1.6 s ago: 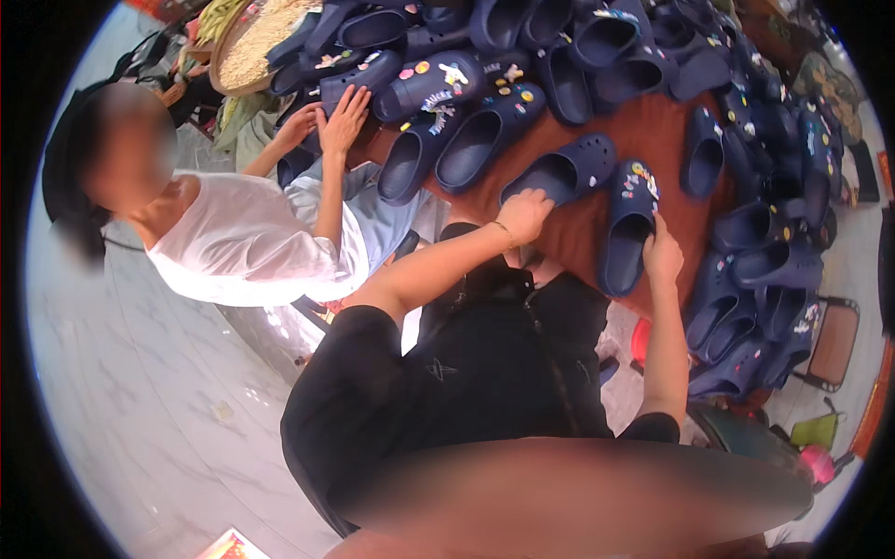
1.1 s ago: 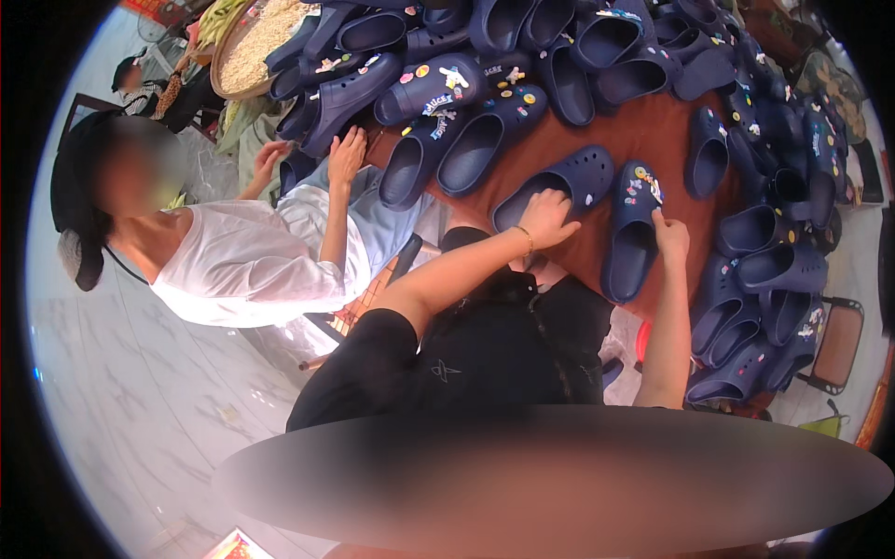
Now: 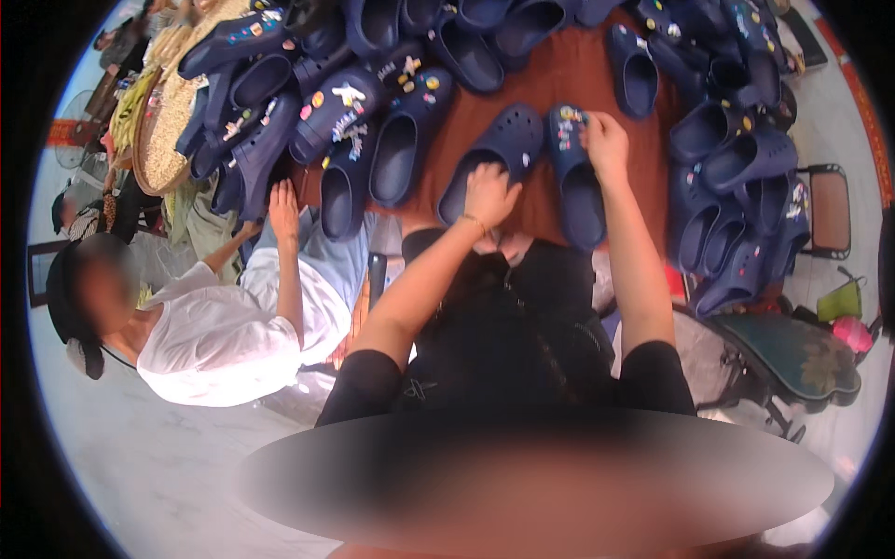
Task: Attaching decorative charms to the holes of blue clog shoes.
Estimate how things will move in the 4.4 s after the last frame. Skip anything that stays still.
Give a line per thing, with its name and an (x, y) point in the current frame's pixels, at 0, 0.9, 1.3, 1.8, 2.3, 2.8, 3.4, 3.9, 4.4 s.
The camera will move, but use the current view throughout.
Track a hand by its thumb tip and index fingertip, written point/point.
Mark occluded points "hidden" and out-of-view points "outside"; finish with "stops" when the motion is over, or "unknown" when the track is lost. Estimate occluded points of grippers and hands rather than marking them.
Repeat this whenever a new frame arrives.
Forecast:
white bunny charm: (593, 124) (593, 124) (593, 124) (594, 120) (593, 120) (596, 121) (549, 111) (529, 128) (528, 126)
right hand: (592, 120)/(583, 119) (529, 145)/(536, 146) (532, 160)/(534, 148) (598, 130)/(598, 122) (594, 122)/(606, 124) (595, 126)/(607, 128) (549, 112)/(556, 110) (532, 127)/(541, 113) (532, 124)/(540, 107)

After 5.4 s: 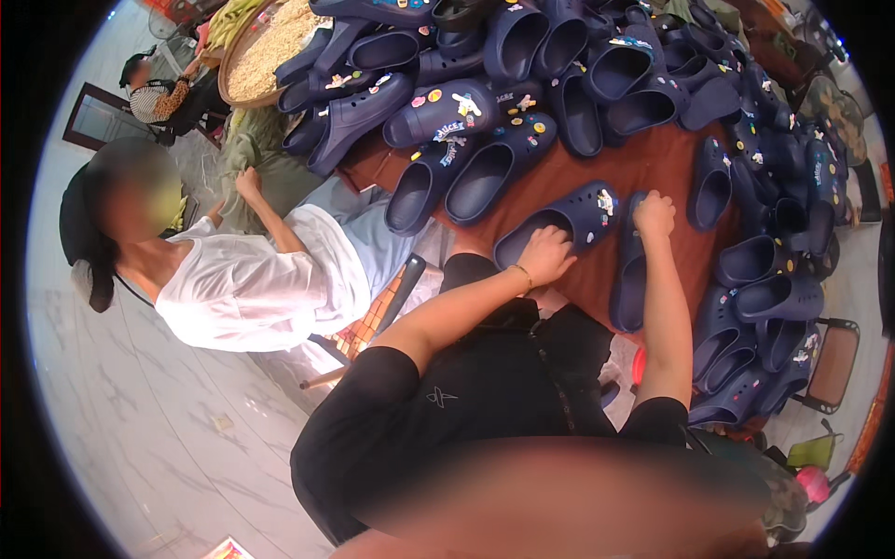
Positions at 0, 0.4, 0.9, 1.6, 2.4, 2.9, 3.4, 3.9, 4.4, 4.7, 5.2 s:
round yellow charm: hidden (641, 189) (583, 195) stops
small pink and white charm: hidden hidden hidden hidden hidden hidden hidden hidden hidden (644, 191) (599, 182)
right hand: (643, 205)/(654, 197) (639, 188)/(644, 188) (582, 196)/(587, 195) (585, 195)/(589, 189) (585, 198)/(594, 206) (592, 195)/(598, 198) (662, 210)/(666, 207) (651, 208)/(659, 208) (654, 205)/(659, 204) (642, 190)/(650, 187) (599, 187)/(598, 181)

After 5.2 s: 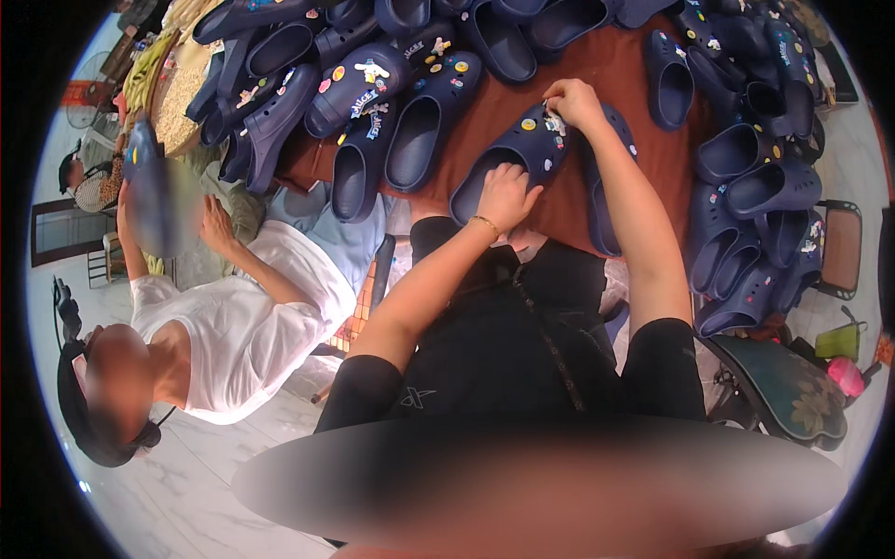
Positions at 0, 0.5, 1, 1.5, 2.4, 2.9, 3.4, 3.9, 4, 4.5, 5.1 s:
small pink and white charm: (545, 102) (518, 131) (525, 134) (525, 132) stops
right hand: (548, 108)/(545, 102) (523, 130)/(516, 124) (527, 127)/(526, 127) (531, 133)/(531, 131) (539, 43)/(536, 24) (643, 54)/(627, 47) (630, 140)/(642, 143) (629, 138)/(641, 143) (630, 138)/(641, 142) (638, 140)/(640, 139) (593, 140)/(586, 137)

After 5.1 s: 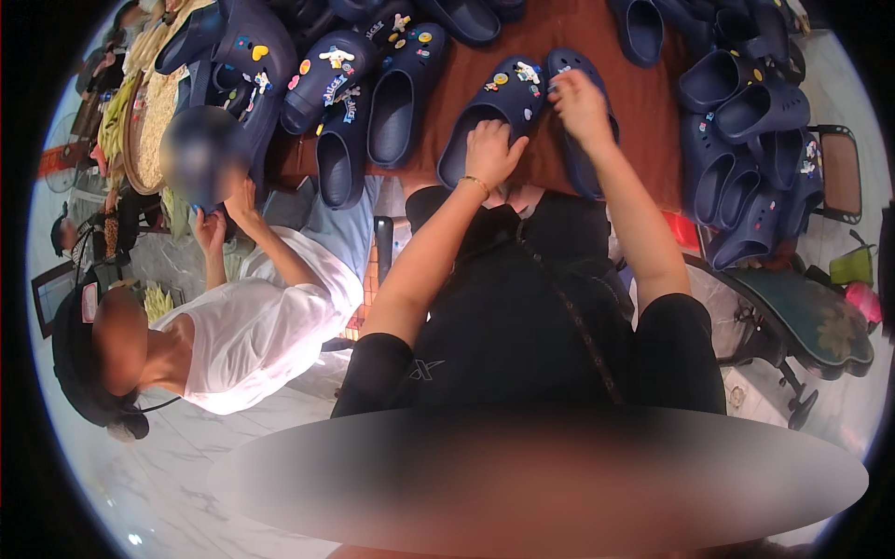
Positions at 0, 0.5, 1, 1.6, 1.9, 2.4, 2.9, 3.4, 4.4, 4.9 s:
navy blue clog: (494, 119) (494, 119) (494, 119) (493, 114) (486, 118) (505, 84) (538, 12) hidden hidden hidden
navy blue clog: (582, 123) (582, 123) (582, 123) (582, 123) (582, 123) (582, 123) (582, 123) (582, 123) (529, 115) (527, 116)
white bunny charm: (527, 71) (528, 72) (526, 72) (527, 73) (521, 71) (498, 27) outside hidden hidden hidden
round yellow charm: (501, 78) (501, 78) (499, 79) (501, 79) (493, 79) (476, 51) outside hidden hidden hidden
small pink and white charm: (491, 87) (491, 86) (488, 85) (491, 87) (483, 86) (470, 67) outside hidden hidden hidden
small lilac charm: (527, 113) (528, 114) (520, 115) (525, 116) (520, 111) (521, 73) outside hidden hidden hidden
left hand: (526, 144)/(508, 129) (525, 146)/(510, 133) (524, 150)/(510, 136) (530, 131)/(511, 132) (522, 112)/(506, 127) (517, 95)/(516, 86) (522, 122)/(501, 83) (505, 136)/(495, 107) (500, 139)/(486, 128) (506, 139)/(495, 125)
right hand: (565, 83)/(558, 82) (531, 122)/(532, 118) (525, 123)/(523, 117) (564, 128)/(559, 122) (544, 152)/(539, 143) (514, 175)/(534, 133) (540, 79)/(553, 48) (545, 58)/(544, 41) (641, 74)/(642, 78) (646, 59)/(642, 68)

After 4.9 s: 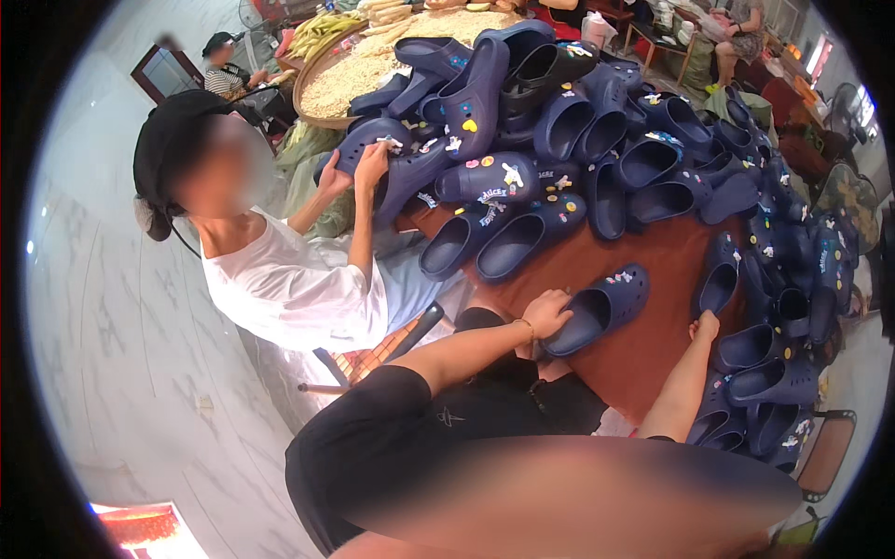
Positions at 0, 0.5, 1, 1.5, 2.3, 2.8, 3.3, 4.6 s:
navy blue clog: (597, 309) (587, 308) (577, 302) stops
navy blue clog: (717, 277) (672, 331) (666, 342) (658, 344) stops
blue lettering charm: hidden hidden hidden hidden (685, 331) (694, 325) (586, 329) (590, 312)
white bunny charm: (734, 259) (693, 302) (688, 311) stops
left hand: (572, 316)/(571, 301) (555, 308)/(555, 296) (574, 330)/(572, 315) (576, 337)/(575, 326) (577, 338)/(576, 327) (577, 334)/(573, 324) (576, 326)/(579, 316) (591, 323)/(579, 318)
right hand: (707, 311)/(700, 318) (664, 384)/(661, 394) (700, 321)/(706, 327) (686, 320)/(685, 327) (684, 328)/(687, 342) (693, 323)/(698, 324) (596, 334)/(598, 329) (642, 313)/(647, 310)

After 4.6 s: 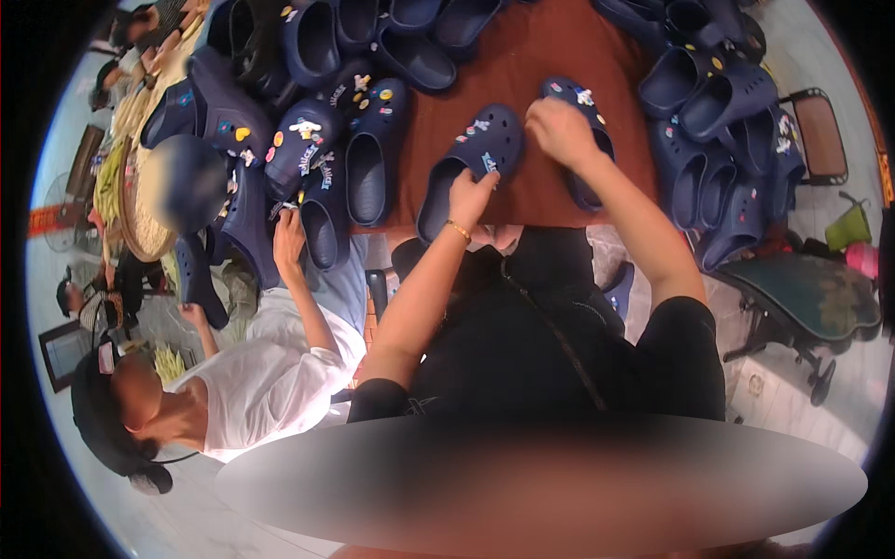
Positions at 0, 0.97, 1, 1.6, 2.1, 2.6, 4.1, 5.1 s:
white bunny charm: (585, 96) (580, 88) (576, 86) (511, 121) stops
left hand: (499, 173)/(485, 176) (498, 162)/(494, 169) (498, 161)/(493, 168) (494, 160)/(492, 159) (500, 164)/(492, 165) (501, 157)/(497, 159) stops
right hand: (536, 126)/(539, 119) (576, 93)/(579, 89) (574, 92)/(579, 87) (511, 117)/(513, 119) (511, 122)/(523, 133) (586, 82)/(594, 76) (600, 108)/(602, 109) (598, 112)/(607, 118)

